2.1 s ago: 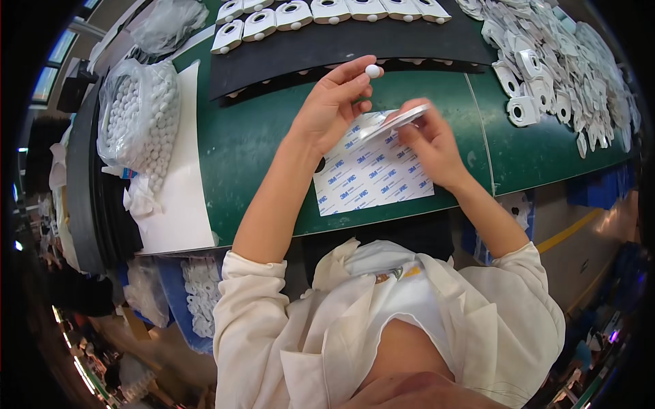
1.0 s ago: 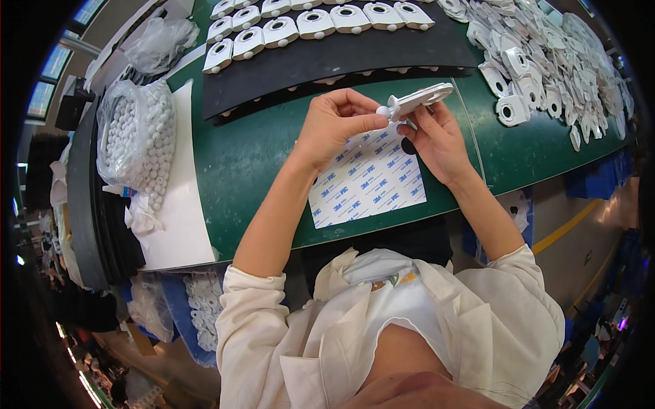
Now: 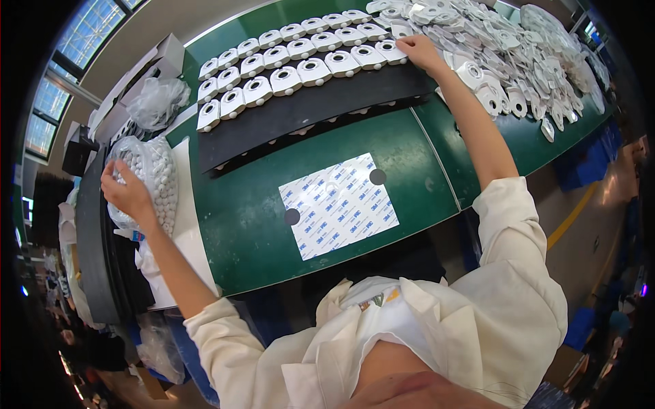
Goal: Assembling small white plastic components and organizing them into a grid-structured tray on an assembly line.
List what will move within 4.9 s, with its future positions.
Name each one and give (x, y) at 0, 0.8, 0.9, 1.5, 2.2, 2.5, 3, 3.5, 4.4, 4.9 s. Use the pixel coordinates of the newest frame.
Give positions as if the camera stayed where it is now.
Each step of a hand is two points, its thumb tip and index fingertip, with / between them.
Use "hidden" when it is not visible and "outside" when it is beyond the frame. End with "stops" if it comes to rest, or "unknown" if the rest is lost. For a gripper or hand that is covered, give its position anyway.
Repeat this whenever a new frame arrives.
white plastic housing: (473, 125) (479, 129) (479, 130) (332, 178) (336, 180) (330, 191) (367, 139) (366, 140) (228, 134) (210, 148)
handful of small white balls: hidden hidden hidden (296, 155) (302, 162) (301, 160) (309, 153) (313, 158) (308, 164) (302, 164)
left hand: (114, 164)/(110, 165) (107, 157)/(102, 168) (102, 158)/(101, 166) (286, 130)/(303, 132) (300, 136)/(307, 131) (303, 138)/(309, 125) (320, 145)/(326, 133) (334, 157)/(332, 151) (296, 135)/(316, 145) (295, 142)/(311, 139)
right hand: (398, 42)/(398, 42) (492, 131)/(483, 116) (490, 130)/(484, 118) (350, 180)/(347, 173) (353, 180)/(352, 173) (352, 186)/(346, 179) (376, 143)/(366, 134) (375, 143)/(365, 134) (229, 125)/(234, 110) (308, 93)/(304, 80)

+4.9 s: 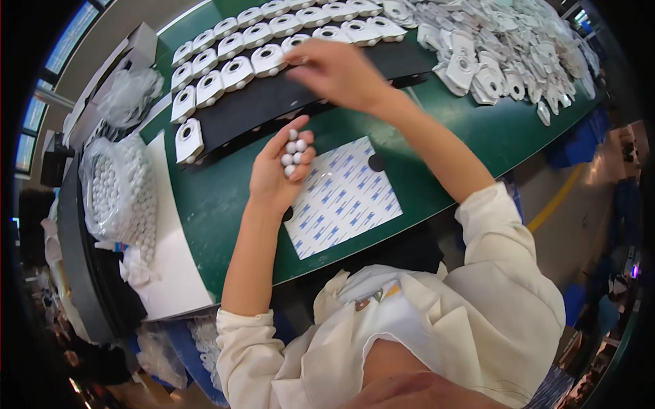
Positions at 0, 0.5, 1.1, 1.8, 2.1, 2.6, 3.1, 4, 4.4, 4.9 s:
white plastic housing: (462, 70) (458, 69) (348, 148) (331, 177) (343, 167) (373, 126) (372, 128) (236, 74) (218, 122) (218, 121)
handful of small white balls: (293, 152) (295, 155) (296, 155) (297, 156) (299, 158) (307, 149) (307, 152) (276, 149) (290, 154) (288, 152)
left hand: (284, 128)/(301, 125) (293, 126)/(308, 125) (301, 125)/(308, 121) (302, 127)/(307, 113) (308, 130)/(312, 113) (330, 140)/(329, 132) (333, 145)/(335, 140) (237, 124)/(285, 125) (275, 123)/(295, 127) (290, 133)/(293, 118)
right hand: (298, 73)/(293, 58) (457, 79)/(474, 77) (367, 154)/(362, 141) (352, 177)/(346, 165) (355, 169)/(350, 158) (379, 134)/(367, 119) (377, 136)/(366, 120) (268, 75)/(266, 50) (224, 112)/(227, 99) (374, 58)/(369, 44)

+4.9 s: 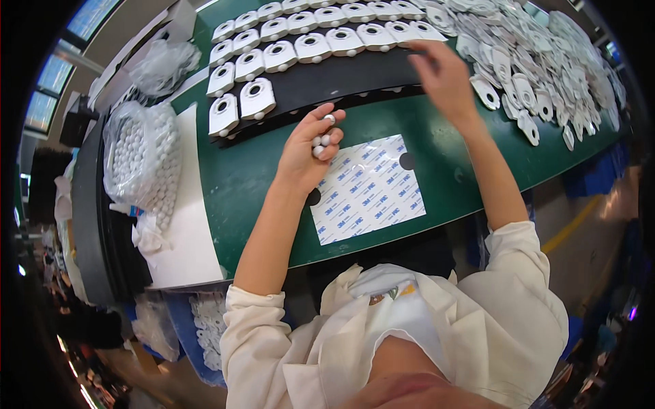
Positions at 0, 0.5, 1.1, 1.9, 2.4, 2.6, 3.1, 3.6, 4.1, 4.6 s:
white plastic housing: (485, 92) (485, 92) (463, 133) (363, 159) (364, 165) (358, 173) (405, 126) (403, 133) (392, 177) (402, 109)
handful of small white balls: (321, 140) (320, 139) (328, 144) (324, 143) (323, 144) (323, 144) (336, 141) (340, 147) hidden hidden
left hand: (326, 121)/(330, 108) (315, 107)/(334, 111) (336, 114)/(342, 108) (330, 111)/(338, 105) (332, 114)/(337, 102) (336, 115)/(339, 102) (370, 145)/(361, 134) (368, 149)/(361, 148) (375, 210)/(357, 181) (166, 228)/(160, 228)
right hand: (413, 60)/(409, 46) (476, 130)/(474, 116) (479, 153)/(468, 126) (380, 163)/(375, 155) (382, 167)/(377, 157) (379, 170)/(371, 162) (410, 132)/(397, 118) (406, 135)/(398, 132) (392, 166)/(387, 162) (415, 120)/(402, 111)

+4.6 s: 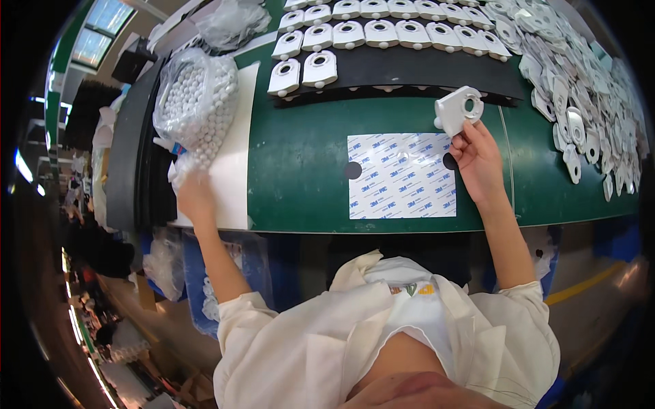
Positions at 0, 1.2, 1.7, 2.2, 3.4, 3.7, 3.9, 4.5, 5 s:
white plastic housing: (457, 110) (398, 81) (400, 89) (405, 77) (361, 64) stops
white plastic housing: hidden hidden hidden hidden (537, 119) (531, 159) (526, 165) (414, 149) (411, 155)
white wiping cloth: (183, 172) (368, 82) (382, 104) (242, 119) (202, 177) stops
left hand: (205, 170)/(199, 169) (381, 83)/(378, 82) (386, 114)/(389, 107) (217, 129)/(214, 127) (391, 94)/(404, 101) (398, 98)/(406, 89) (403, 98)/(409, 93) (397, 94)/(404, 89) (395, 94)/(404, 96)
right hand: (468, 125)/(457, 113) (409, 81)/(404, 71) (412, 90)/(409, 74) (417, 76)/(417, 62) (534, 123)/(539, 120) (535, 164)/(544, 162) (532, 165)/(538, 155) (427, 155)/(424, 147) (426, 159)/(422, 150)

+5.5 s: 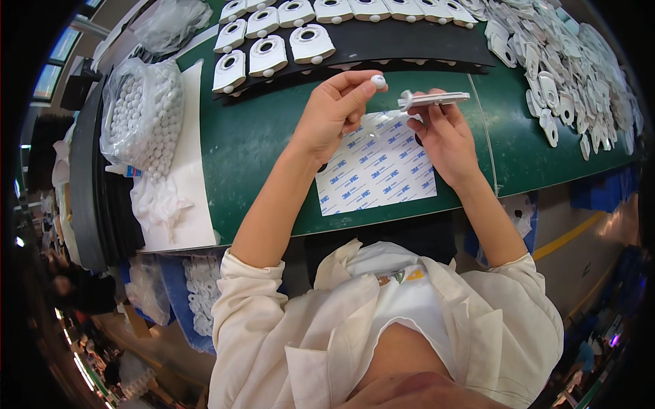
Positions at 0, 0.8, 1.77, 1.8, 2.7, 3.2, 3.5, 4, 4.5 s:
white plastic housing: (434, 99) (426, 94) (390, 40) (393, 41) (381, 55) (365, 62) (353, 41) (345, 45) (345, 45)
white plastic housing: hidden hidden hidden hidden hidden hidden hidden (498, 37) (493, 108)
handful of small white balls: (366, 92) (354, 112) hidden hidden hidden hidden hidden (346, 108) (334, 105)
white wiping cloth: (159, 203) (159, 203) (159, 203) (159, 203) (362, 58) (147, 140) (149, 173) (150, 197) (150, 197)
left hand: (375, 88)/(377, 75) (397, 124)/(395, 102) (211, 136)/(202, 129) (197, 160)/(188, 154) (364, 95)/(363, 80) (171, 159)/(164, 152) (156, 163)/(160, 162) (358, 90)/(362, 77) (340, 67)/(358, 81)
right hand: (431, 109)/(422, 96) (433, 105)/(418, 95) (410, 48)/(397, 52) (411, 48)/(397, 52) (386, 66)/(373, 66) (378, 64)/(371, 47) (361, 34)/(360, 26) (495, 46)/(497, 36) (498, 111)/(498, 101)

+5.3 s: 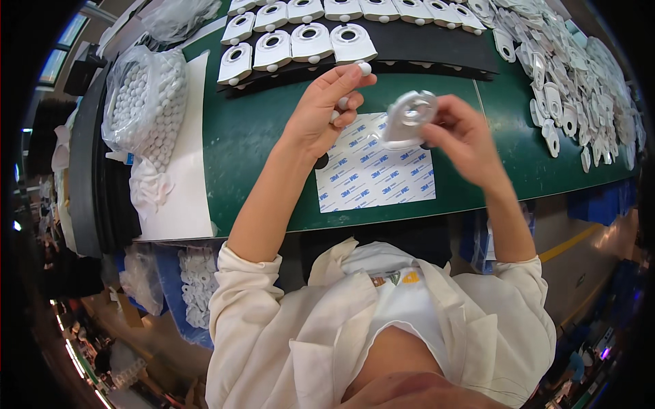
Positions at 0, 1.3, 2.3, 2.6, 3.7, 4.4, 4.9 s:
white plastic housing: (408, 118) (421, 109) (421, 88) (405, 41) (393, 37) stops
white plastic housing: (505, 45) (505, 45) (505, 45) (505, 45) (513, 95) (500, 131) (388, 124)
left hand: (356, 69)/(364, 72) (375, 87)/(379, 75) (404, 125)/(373, 87) (376, 102)/(357, 82) (359, 96)/(363, 79) (362, 67)/(374, 81) (364, 70)/(370, 74)
right hand: (426, 130)/(422, 117) (417, 117)/(412, 105) (424, 102)/(413, 83) (416, 39)/(410, 26) (510, 102)/(516, 93) (503, 135)/(510, 122) (402, 132)/(396, 123)

